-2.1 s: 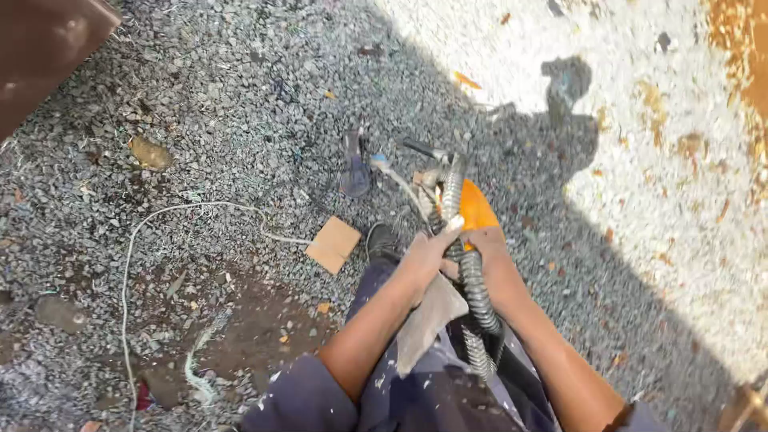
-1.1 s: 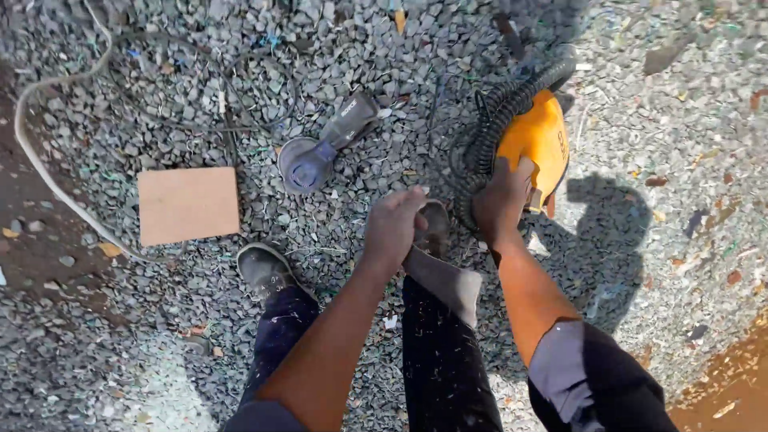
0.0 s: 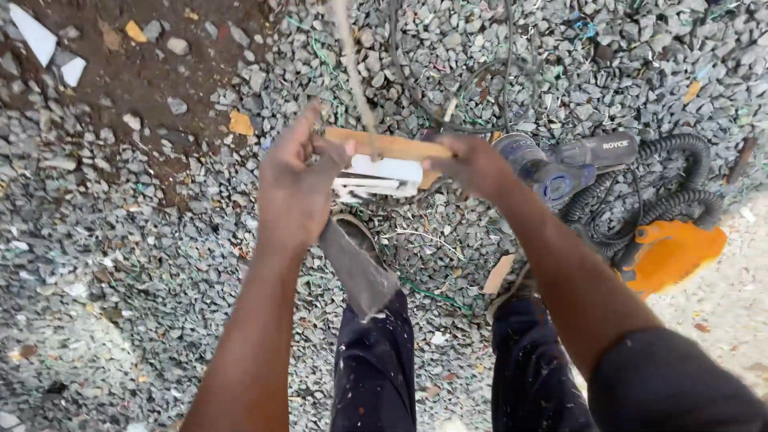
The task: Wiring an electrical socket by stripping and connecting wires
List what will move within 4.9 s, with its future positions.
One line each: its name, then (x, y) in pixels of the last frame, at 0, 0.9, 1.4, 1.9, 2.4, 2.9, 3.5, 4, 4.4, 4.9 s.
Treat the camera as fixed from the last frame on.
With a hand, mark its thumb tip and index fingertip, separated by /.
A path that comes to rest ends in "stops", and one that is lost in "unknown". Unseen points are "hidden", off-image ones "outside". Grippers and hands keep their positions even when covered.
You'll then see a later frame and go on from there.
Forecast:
gray sandpaper sheet: (358, 269) (380, 228) (375, 237) (374, 246) (369, 249) (402, 364) (463, 395) outside (389, 405) outside
white socket on wooden board: (382, 166) (386, 144) (385, 144) (387, 138) (388, 154) (394, 160) stops
blue-gray orbital sander: (557, 166) (557, 166) (557, 166) (557, 166) (557, 166) (557, 166) (537, 183) (506, 298) (375, 363) outside
white electrical plug: hidden (361, 154) (361, 154) (366, 156) (360, 191) (476, 350) (328, 327) (225, 311) stops
left hand: (348, 138)/(317, 104) (364, 147)/(338, 136) (357, 145)/(332, 138) (341, 161)/(329, 149) (345, 164)/(340, 152) (471, 265)/(468, 271) (553, 329)/(550, 314) outside (306, 405)/(310, 391) outside/(224, 425)
right hand: (426, 162)/(427, 147) (407, 163)/(415, 177) (389, 186)/(377, 167) (345, 157)/(386, 172) (325, 188)/(356, 188) (504, 359)/(469, 328) (538, 217)/(556, 169) (571, 319)/(531, 335) (366, 408)/(353, 430) outside

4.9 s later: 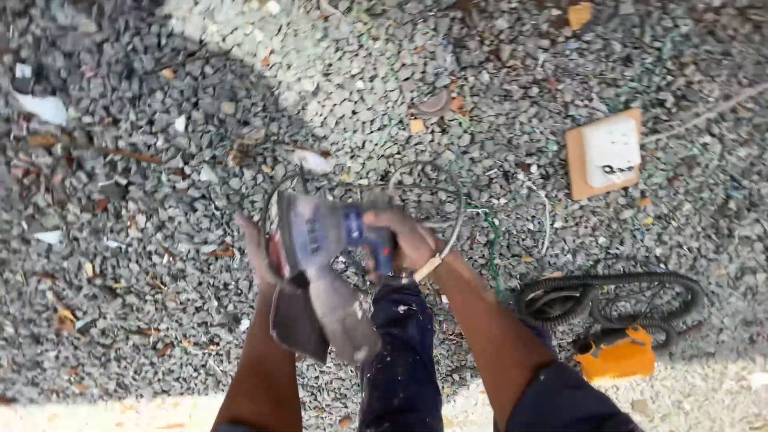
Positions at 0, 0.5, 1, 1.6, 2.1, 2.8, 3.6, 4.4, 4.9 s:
gray sandpaper sheet: (298, 322) (341, 260) (383, 297) (453, 215) (472, 231) stops
blue-gray orbital sander: (329, 246) (365, 161) (346, 164) (343, 171) stops
black power cord with stripped wire ends: hidden hidden hidden hidden (641, 267) (635, 265) (582, 292) (677, 347) (662, 346)
left hand: (351, 174)/(366, 184) (302, 168)/(311, 180) (347, 195)/(372, 214) (506, 189)/(504, 203) (612, 334)/(592, 308) (681, 296)/(660, 281) (620, 305)/(607, 288) (755, 370)/(759, 358) (721, 359)/(708, 362)
right hand: (360, 210)/(359, 231) (334, 155)/(358, 151) (434, 218)/(432, 212) (573, 284)/(568, 286) (631, 338)/(639, 341) (677, 277)/(667, 272) (637, 306)/(633, 293) outside/(758, 369) (756, 390)/(744, 383)

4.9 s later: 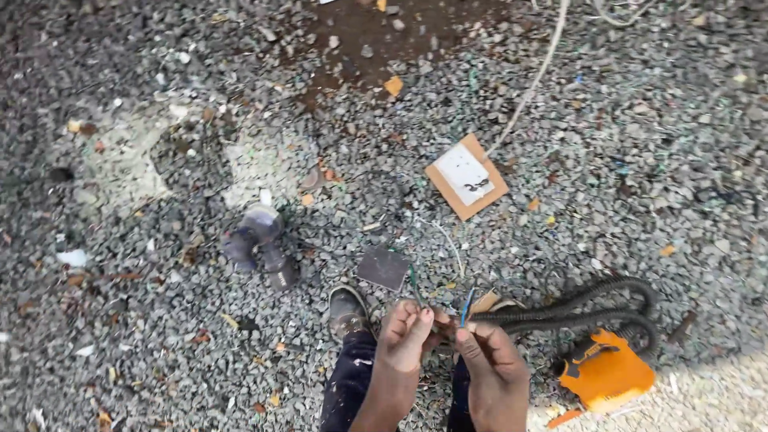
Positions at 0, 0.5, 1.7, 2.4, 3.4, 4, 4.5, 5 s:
black power cord with stripped wire ends: (462, 322) (427, 336) (479, 408) (463, 430) outside outside outside (384, 403)
left hand: (428, 313)/(426, 319) (396, 343)/(403, 345) (482, 412)/(486, 409) outside outside outside outside (382, 423)/outside
right hand: (461, 333)/(458, 331) (408, 339)/(414, 339) (503, 390)/(494, 390) outside outside outside outside (452, 404)/(449, 402)

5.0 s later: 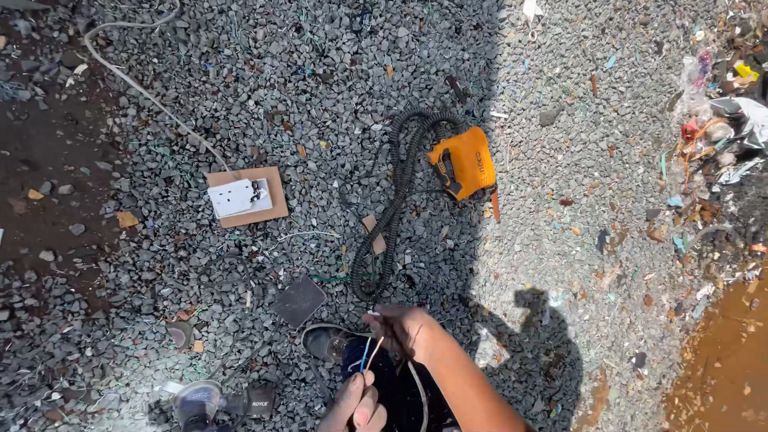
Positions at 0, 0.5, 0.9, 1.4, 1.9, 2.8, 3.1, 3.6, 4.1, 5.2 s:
orange blower with ribbed hose: (463, 163) (463, 163) (463, 163) (463, 163) (479, 152) (435, 173) (428, 175) (412, 181) stops
white socket on wooden board: (245, 197) (245, 197) (245, 197) (245, 197) (245, 197) (245, 197) (245, 197) (245, 197) (232, 194) (229, 224)
black power cord with stripped wire ends: (365, 366) (293, 325) (424, 317) (411, 251) (512, 179) (290, 194) (272, 204) (262, 213) (206, 235) (250, 238)
left hand: (354, 382)/(375, 375) (276, 278)/(286, 272) (410, 330)/(393, 344) (387, 208)/(394, 209) (527, 170)/(516, 199) (229, 213)/(235, 217) (251, 220)/(268, 213) (267, 240)/(282, 243) (208, 261)/(219, 260) (266, 244)/(277, 247)
right hand: (377, 311)/(376, 312) (337, 357)/(332, 357) (430, 210)/(399, 237) (452, 270)/(463, 261) (484, 155)/(486, 168) (582, 156)/(586, 155) (508, 154)/(506, 146) (321, 160)/(326, 162) (164, 132)/(175, 144) (296, 168)/(310, 174)

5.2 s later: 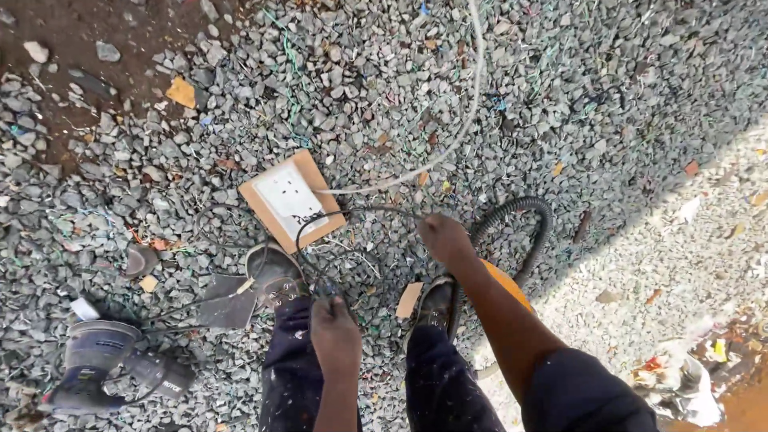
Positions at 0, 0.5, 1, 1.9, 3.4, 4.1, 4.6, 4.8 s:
black power cord with stripped wire ends: (314, 264) (345, 281) (350, 296) (229, 337) (393, 422) outside outside outside
left hand: (334, 299)/(343, 312) (365, 315)/(375, 326) (353, 301)/(361, 306) (245, 340)/(247, 337) (408, 415)/(412, 417) outside outside outside
right hand: (418, 221)/(427, 241) (367, 228)/(359, 226) (348, 221)/(347, 227) (207, 323)/(223, 332) (379, 426)/(379, 424) outside outside outside

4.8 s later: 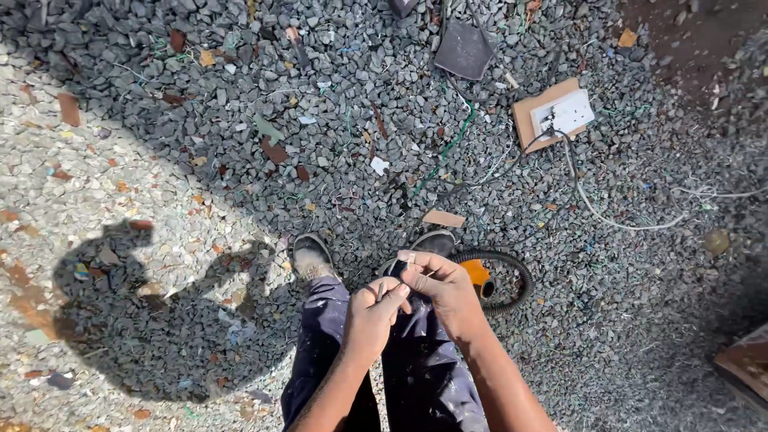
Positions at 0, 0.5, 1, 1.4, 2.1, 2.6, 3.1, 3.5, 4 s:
black power cord with stripped wire ends: (398, 274) (389, 267) (480, 239) (499, 117) (493, 77) (574, 102) (581, 112) (597, 95) (593, 80)
short white wire scrap: hidden hidden hidden (496, 67) (490, 87) (612, 120) (648, 118) (623, 117) (586, 102)
left hand: (405, 287)/(406, 305) (385, 277)/(389, 283) (481, 236)/(482, 241) (496, 122)/(493, 126) (490, 78)/(490, 83) (569, 104)/(569, 109) (577, 113)/(577, 119) (594, 94)/(593, 98) (592, 82)/(589, 81)
right hand: (404, 275)/(399, 259) (396, 266)/(396, 255) (527, 231)/(522, 229) (509, 113)/(508, 113) (491, 106)/(487, 110) (599, 140)/(599, 144) (637, 141)/(633, 145) (610, 133)/(608, 139) (579, 104)/(575, 110)

